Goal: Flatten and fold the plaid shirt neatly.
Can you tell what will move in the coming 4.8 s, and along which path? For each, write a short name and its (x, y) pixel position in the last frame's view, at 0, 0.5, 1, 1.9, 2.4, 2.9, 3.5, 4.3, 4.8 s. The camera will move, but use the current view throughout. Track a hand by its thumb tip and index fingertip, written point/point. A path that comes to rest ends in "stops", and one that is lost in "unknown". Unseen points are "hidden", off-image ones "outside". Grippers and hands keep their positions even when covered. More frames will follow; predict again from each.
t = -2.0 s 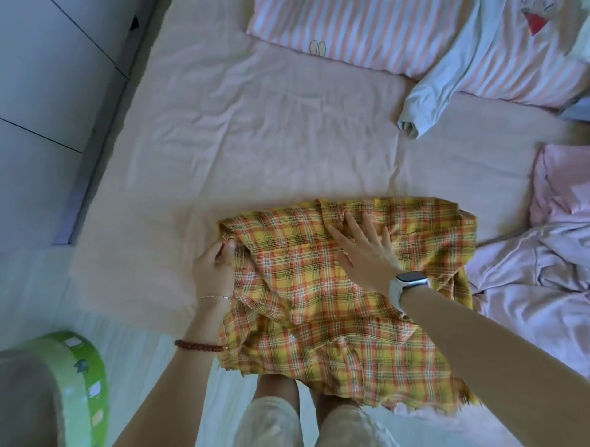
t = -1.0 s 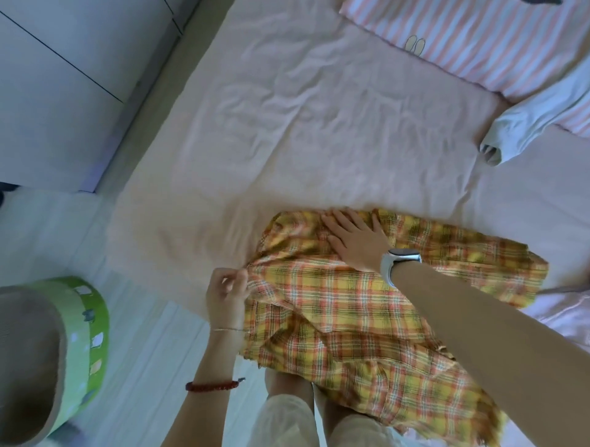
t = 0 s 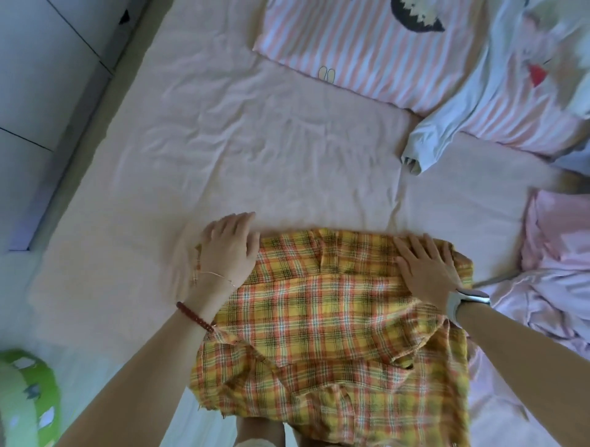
yellow plaid shirt: (332, 332) (324, 334) (336, 262) (325, 258) (318, 260) (308, 257) (292, 248) (258, 250) (260, 253)
right hand: (397, 254)/(396, 232) (411, 268)/(414, 254) (514, 191)/(512, 182) (404, 286)/(403, 264) (453, 264)/(480, 249) (447, 269)/(449, 270) (338, 232)/(354, 195) (291, 276)/(295, 249) (319, 296)/(321, 304)

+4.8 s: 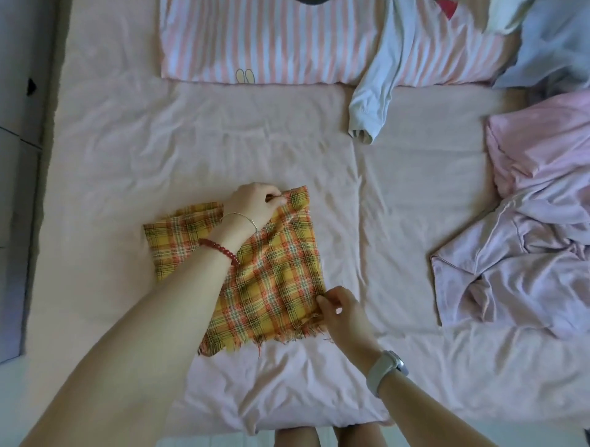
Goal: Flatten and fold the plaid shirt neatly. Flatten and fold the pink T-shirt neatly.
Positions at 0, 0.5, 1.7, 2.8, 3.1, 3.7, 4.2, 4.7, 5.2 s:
yellow plaid shirt: (247, 275) (250, 268) (252, 265) (243, 169) stops
pale pink printed T-shirt: (525, 263) (525, 263) (525, 263) (525, 263) (525, 263) (525, 263) (570, 251) (518, 296) (498, 286)
left hand: (286, 192)/(283, 193) (279, 185)/(269, 170) (212, 278)/(176, 248) (229, 195)/(218, 165) (276, 271)/(264, 243) (547, 283)/(510, 260) outside/(579, 285) (572, 328)/(561, 313) (537, 334)/(527, 333)
right hand: (317, 297)/(321, 304) (356, 305)/(351, 308) (290, 260)/(311, 244) (268, 201)/(265, 173) (347, 267)/(341, 247) outside outside outside/(586, 307) outside/(560, 315)

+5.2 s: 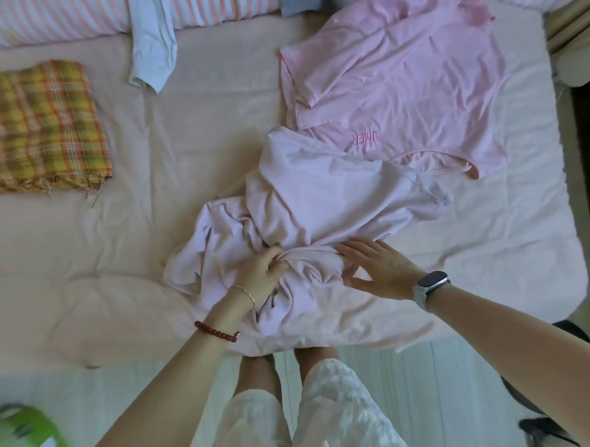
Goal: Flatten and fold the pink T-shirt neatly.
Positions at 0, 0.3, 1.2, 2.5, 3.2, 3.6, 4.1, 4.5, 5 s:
pale pink printed T-shirt: (295, 226) (260, 238) (261, 222) (230, 223) (190, 223) (201, 224) (191, 226) (81, 261) outside
left hand: (285, 262)/(286, 264) (194, 192)/(193, 183) (151, 196)/(160, 195) (68, 242)/(79, 248) (127, 172)/(134, 148) (258, 194)/(260, 148) (186, 148)/(197, 156) unknown
right hand: (342, 279)/(337, 247) (321, 198)/(317, 192) (351, 174)/(340, 171) (301, 197)/(313, 163) (209, 228)/(199, 216) (281, 228)/(293, 213) (242, 257)/(248, 241) (139, 276)/(145, 292) unknown

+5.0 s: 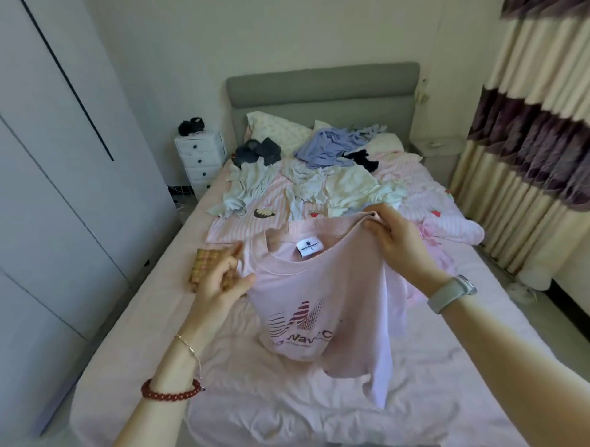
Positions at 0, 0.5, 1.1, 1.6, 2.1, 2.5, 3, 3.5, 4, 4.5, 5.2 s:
pale pink printed T-shirt: (323, 300) (347, 334) (272, 416) (234, 428) (270, 292) (289, 300) (293, 308) (291, 307) (289, 303) (289, 311) (309, 300)
left hand: (256, 278)/(241, 285) (277, 288)/(278, 319) (143, 208)/(119, 213) (151, 285)/(133, 273) (231, 234)/(224, 237) (263, 258)/(264, 248) (279, 272)/(289, 263) (282, 267)/(280, 268) (277, 265)/(278, 253) (299, 284)/(300, 273) (362, 285)/(362, 273)
right hand: (368, 219)/(361, 218) (441, 214)/(427, 205) (501, 178)/(475, 159) (358, 269)/(365, 253) (320, 219)/(330, 223) (315, 255)/(314, 242) (304, 270)/(296, 263) (310, 268)/(307, 266) (311, 263)/(309, 259) (361, 298)/(369, 299) (410, 273)/(413, 273)

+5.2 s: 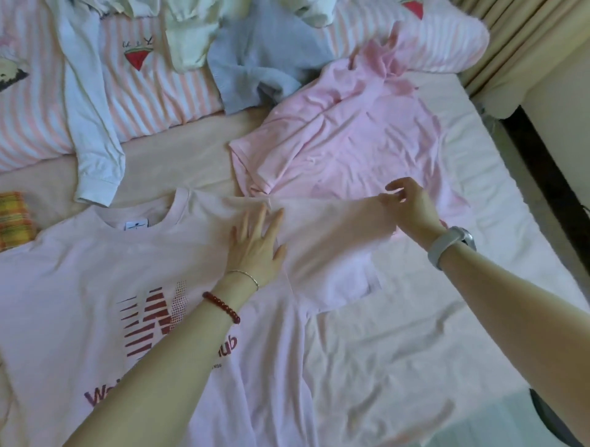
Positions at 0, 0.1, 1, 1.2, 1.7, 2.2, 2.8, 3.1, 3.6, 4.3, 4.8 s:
pale pink printed T-shirt: (175, 323) (178, 318) (190, 316) (179, 324) (129, 373) (139, 354) (132, 352) (137, 351) (137, 348) (135, 352) (47, 379)
left hand: (285, 242)/(280, 208) (290, 227)/(285, 199) (309, 216)/(306, 201) (307, 281)/(298, 251) (124, 300)/(174, 301) (191, 286)/(191, 298) (196, 308)/(198, 310) (190, 330)/(184, 333) (151, 291)/(143, 284) outside outside
right hand: (380, 194)/(384, 189) (377, 205)/(386, 204) (370, 252)/(377, 260) (381, 266)/(384, 274) (187, 362)/(180, 327) (270, 364)/(263, 345) (225, 248)/(226, 221) (220, 252)/(219, 227) (227, 329)/(232, 292) (109, 381)/(100, 349) (95, 351)/(100, 337)

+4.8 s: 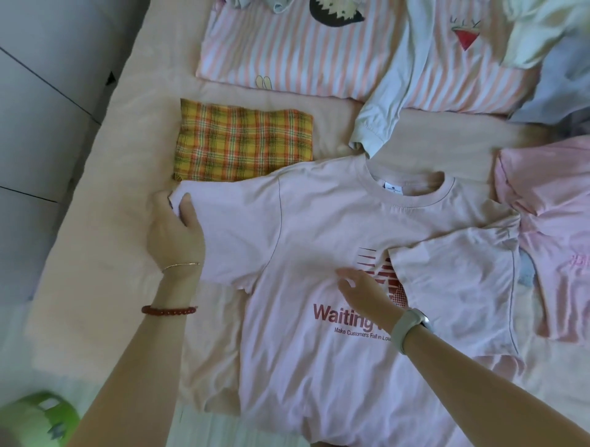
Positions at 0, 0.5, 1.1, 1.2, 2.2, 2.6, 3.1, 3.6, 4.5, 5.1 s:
pale pink printed T-shirt: (369, 290) (377, 293) (385, 297) (388, 299) (382, 289) (389, 280) (404, 305) (393, 393) (371, 370) (396, 377)
left hand: (177, 194)/(162, 197) (288, 270)/(267, 237) (304, 317)/(297, 320) (302, 295)/(289, 283) (327, 210)/(334, 191) (345, 167)/(331, 155) (350, 205)/(346, 197) (304, 370)/(315, 355) (296, 277)/(303, 254) (293, 272)/(294, 270)
right hand: (341, 277)/(333, 266) (343, 255)/(338, 266) (368, 257)/(368, 269) (360, 273)/(367, 280) (447, 236)/(441, 220) (470, 195)/(474, 191) (499, 244)/(499, 249) (524, 406)/(516, 395) (482, 316)/(479, 290) (548, 329)/(554, 334)

